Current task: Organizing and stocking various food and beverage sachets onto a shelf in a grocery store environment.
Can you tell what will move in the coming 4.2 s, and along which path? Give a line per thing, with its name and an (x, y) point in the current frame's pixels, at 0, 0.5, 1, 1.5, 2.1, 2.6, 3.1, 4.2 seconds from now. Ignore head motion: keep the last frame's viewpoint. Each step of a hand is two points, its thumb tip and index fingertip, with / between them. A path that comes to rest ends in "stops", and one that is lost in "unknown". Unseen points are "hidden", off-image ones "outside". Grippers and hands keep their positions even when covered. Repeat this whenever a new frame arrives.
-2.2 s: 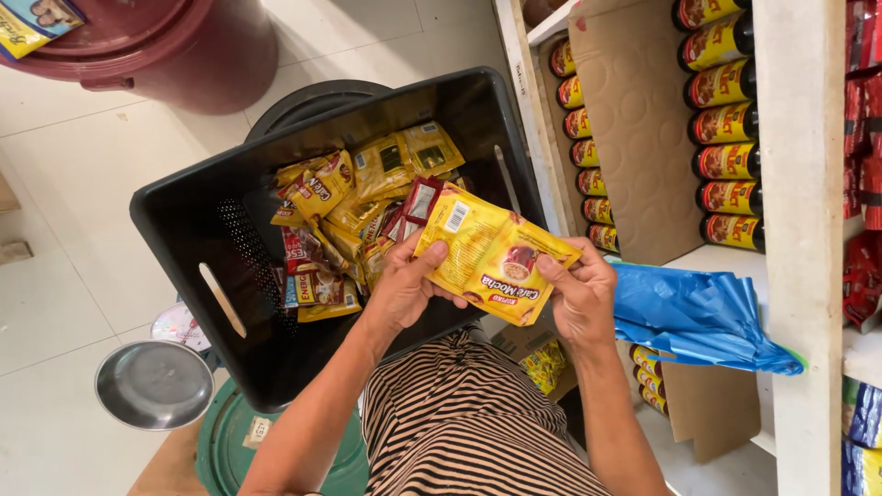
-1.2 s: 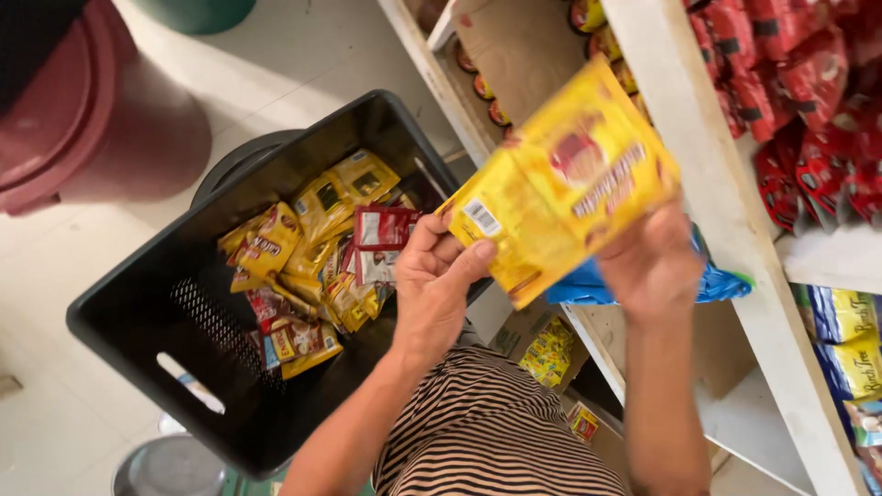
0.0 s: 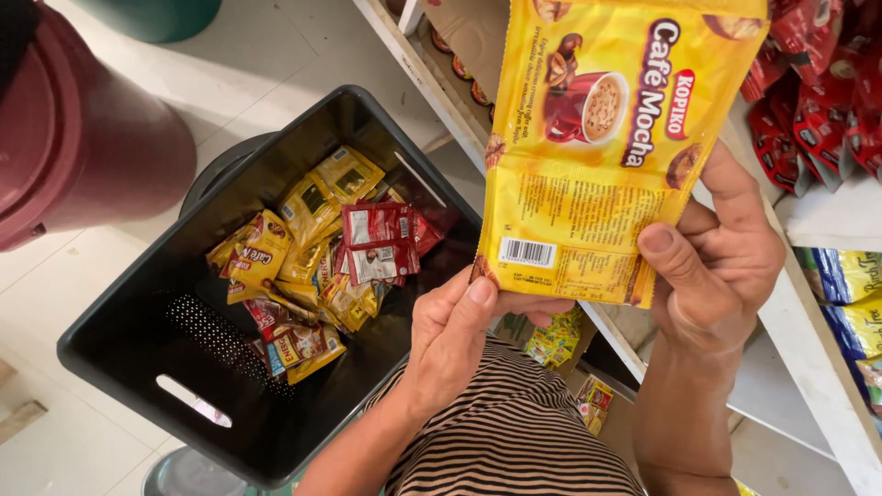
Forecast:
yellow Kopiko Café Mocha sachet: (606, 138) (599, 145) (594, 148) (584, 144) (443, 216) (413, 256) (403, 255) (380, 216)
yellow Kopiko Café Mocha sachet: (256, 254) (256, 254) (256, 254) (256, 254) (256, 254) (256, 254) (238, 271) (305, 293)
left hand: (482, 279)/(535, 265) (475, 291)/(529, 276) (474, 299)/(525, 278) (468, 299)/(516, 276) (429, 250)/(424, 220) (290, 290)/(262, 260) (289, 300)/(277, 260) (294, 278)/(299, 268)
right hand: (649, 224)/(690, 141) (644, 226)/(691, 125) (643, 231)/(693, 126) (635, 227)/(686, 122) (496, 241)/(497, 180) (437, 272)/(428, 250) (432, 268)/(422, 251) (409, 252)/(404, 239)

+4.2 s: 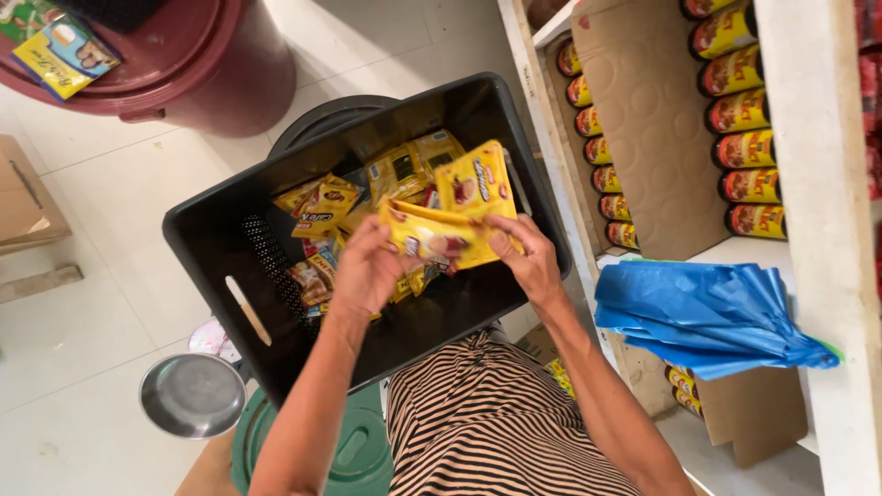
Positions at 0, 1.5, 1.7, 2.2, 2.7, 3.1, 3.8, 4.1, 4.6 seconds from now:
yellow Kopiko Café Mocha sachet: (478, 197) (532, 177) (526, 172) (523, 184) (561, 191) (601, 257) (602, 350) (604, 353) (596, 334)
yellow Kopiko Café Mocha sachet: (430, 234) (532, 265) (536, 269) (550, 281) (524, 256) (588, 207) (635, 216) (636, 214) (592, 252)
left hand: (383, 225)/(390, 217) (467, 252)/(485, 226) (461, 263)/(483, 235) (456, 277)/(482, 250) (429, 218)/(480, 188) (517, 267)/(469, 162) (545, 307)/(545, 207) (542, 310)/(547, 205) (555, 303)/(565, 186)
right hand: (494, 239)/(490, 226) (590, 256)/(587, 237) (597, 269)/(592, 257) (616, 292)/(610, 278) (615, 266)/(602, 262) (666, 273)/(645, 253) (683, 341)/(663, 314) (682, 344)/(668, 310) (650, 312)/(645, 317)

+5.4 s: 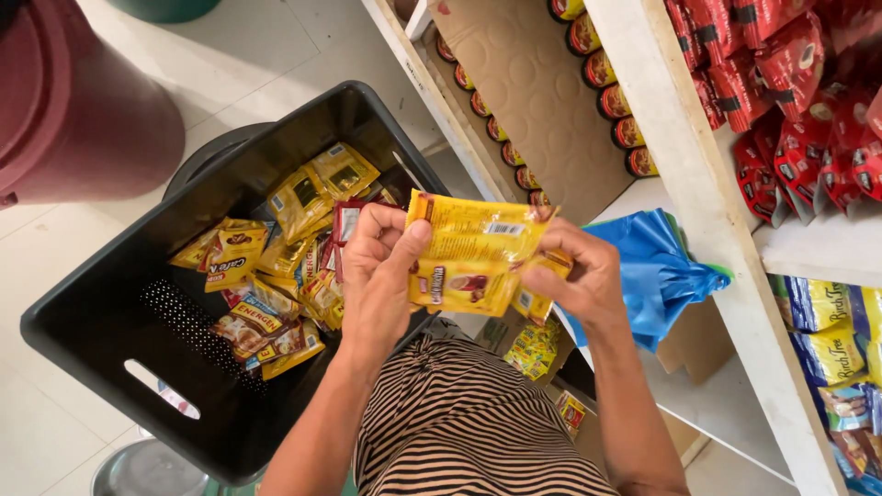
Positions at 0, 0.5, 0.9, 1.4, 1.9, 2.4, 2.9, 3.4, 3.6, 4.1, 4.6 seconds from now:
yellow Kopiko Café Mocha sachet: (542, 282) (570, 295) (585, 307) (595, 312) (604, 312) (636, 183) (506, 231) (513, 233) (587, 203) (644, 231) (615, 231)
yellow Kopiko Café Mocha sachet: (471, 254) (495, 271) (516, 279) (531, 277) (531, 279) (465, 233) (465, 255) (471, 243) (513, 239) (535, 267) (485, 248)
left hand: (422, 226)/(415, 227) (453, 236)/(453, 233) (461, 241)/(464, 241) (476, 243)/(478, 244) (465, 236)/(469, 234) (418, 218)/(436, 192) (424, 214)/(476, 195) (434, 220)/(489, 200) (450, 222)/(506, 206) (480, 251)/(512, 228) (475, 249)/(484, 231)
right hand: (529, 273)/(533, 258) (546, 252)/(553, 259) (574, 266)/(580, 266) (589, 269)/(591, 261) (603, 268)/(602, 258) (672, 221)/(713, 187) (516, 301)/(508, 289) (530, 297)/(517, 289) (615, 257)/(625, 249) (711, 255)/(715, 245) (679, 233)/(687, 221)

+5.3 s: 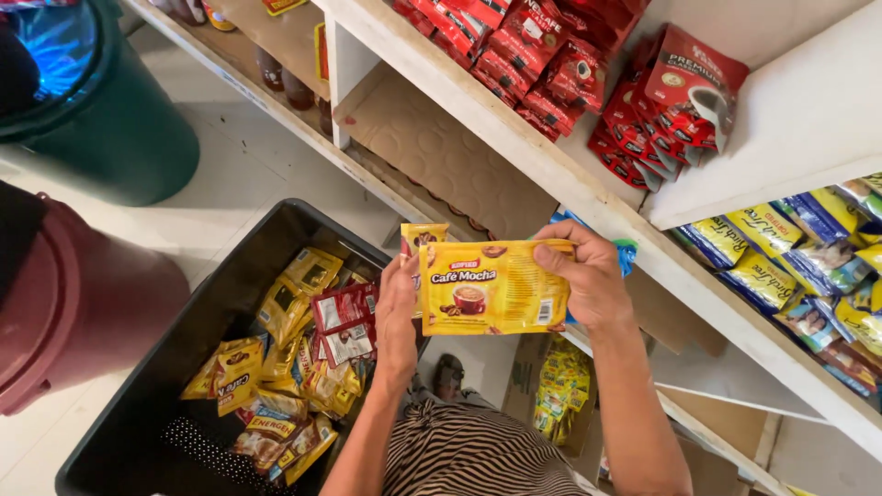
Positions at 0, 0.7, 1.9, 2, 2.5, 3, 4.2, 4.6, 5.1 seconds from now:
yellow Kopiko Café Mocha sachet: (493, 287) (459, 305) (404, 310) (408, 311) (331, 300) (289, 294) (285, 260) (303, 280) (271, 258)
yellow Kopiko Café Mocha sachet: (420, 248) (447, 303) (392, 310) (396, 312) (320, 297) (287, 287) (280, 270) (298, 278) (266, 257)
yellow Energen vanilla sachet: hidden hidden hidden hidden hidden (181, 311) (264, 282) (285, 294) (327, 274)
left hand: (409, 278)/(423, 257) (443, 289)/(453, 265) (413, 292)/(405, 268) (405, 297)/(399, 271) (236, 344)/(221, 329) (200, 310)/(171, 301) (255, 310)/(249, 314) (273, 316)/(264, 306) (249, 289)/(236, 284)
right hand: (540, 250)/(540, 241) (469, 260)/(469, 261) (435, 301)/(438, 270) (439, 300)/(440, 277) (379, 297)/(387, 273) (331, 291)/(338, 270) (327, 264)/(320, 255) (346, 280)/(347, 246) (347, 275)/(348, 261)

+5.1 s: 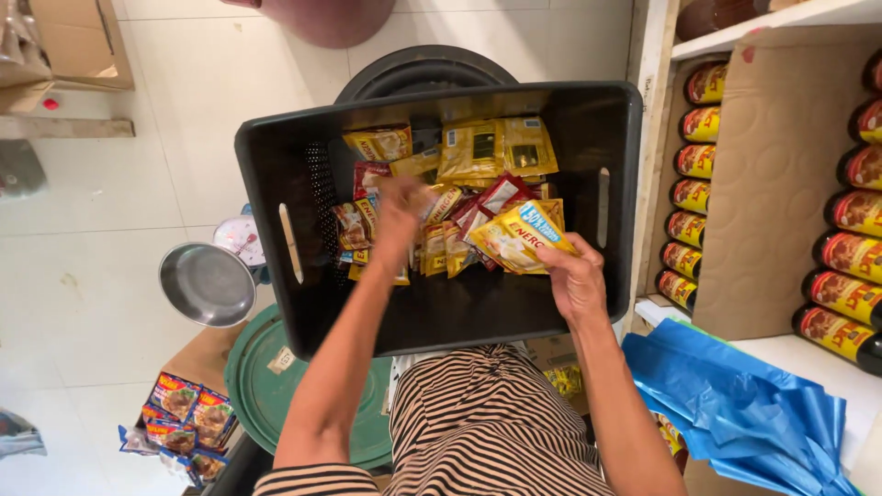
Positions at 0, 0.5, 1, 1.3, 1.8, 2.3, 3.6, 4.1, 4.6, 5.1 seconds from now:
yellow Energen vanilla sachet: (522, 237) (514, 261) (543, 248) (545, 250) (577, 223) (531, 229) (554, 269) stops
yellow Energen vanilla sachet: (379, 143) (376, 136) (417, 172) (484, 209) (491, 213) (522, 224) (550, 283) (559, 281) (556, 273) (559, 285)
brown Energen chocolate sachet: (356, 223) (356, 223) (356, 223) (356, 223) (356, 223) (356, 223) (356, 223) (365, 213) (414, 238) (430, 215)
left hand: (435, 201)/(423, 188) (375, 167)/(363, 138) (386, 174)/(379, 153) (444, 221)/(447, 189) (466, 221)/(464, 191) (501, 227)/(500, 196) (502, 247)/(510, 230) (371, 211)/(359, 187) (422, 242)/(419, 216) (440, 217)/(443, 203)
right hand: (544, 251)/(549, 237) (543, 256)/(537, 245) (566, 243)/(563, 234) (574, 249)/(576, 229) (595, 251)/(609, 233) (536, 244)/(542, 224) (556, 263)/(550, 246) (568, 271)/(557, 249) (560, 262)/(555, 239) (560, 269)/(551, 249)

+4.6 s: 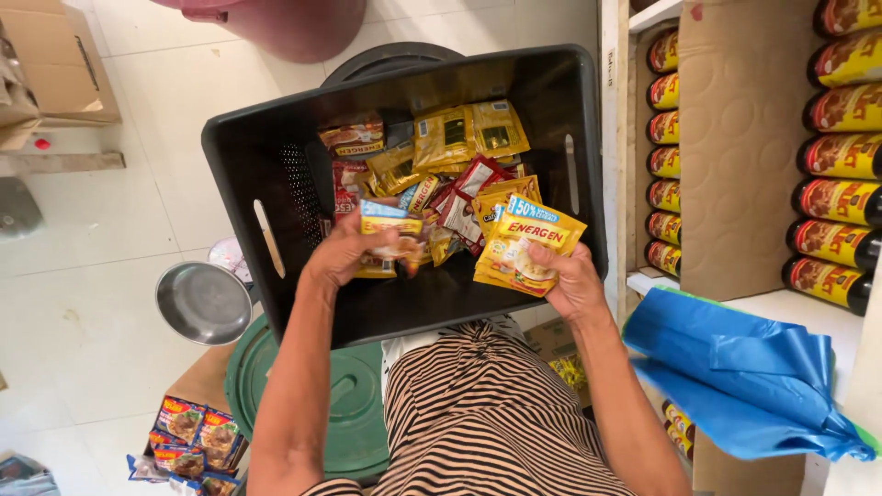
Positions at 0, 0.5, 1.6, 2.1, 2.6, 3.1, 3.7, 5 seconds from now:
yellow Energen vanilla sachet: (531, 247) (531, 254) (524, 224) (497, 239) (516, 240) (482, 222) (487, 219) (529, 236)
yellow Energen vanilla sachet: (518, 255) (518, 263) (514, 227) (490, 244) (507, 247) (476, 218) (482, 214) (520, 233)
brown Energen chocolate sachet: (390, 231) (405, 209) (423, 215) (434, 234) (442, 228) (465, 214) (475, 207) (515, 206)
brown Energen chocolate sachet: (342, 255) (342, 255) (342, 255) (342, 255) (342, 255) (342, 255) (342, 255) (353, 215)
left hand: (399, 236)/(395, 210) (416, 209)/(419, 196) (418, 223)/(411, 189) (446, 255)/(435, 189) (437, 232)/(437, 203) (480, 242)/(453, 200) (507, 233)/(462, 196) (348, 213)/(342, 193)
right hand: (534, 247)/(529, 226) (535, 255)/(526, 236) (525, 226)/(525, 202) (501, 238)/(495, 213) (532, 231)/(518, 202) (522, 210)/(510, 183) (514, 214)/(493, 194) (537, 235)/(529, 212)

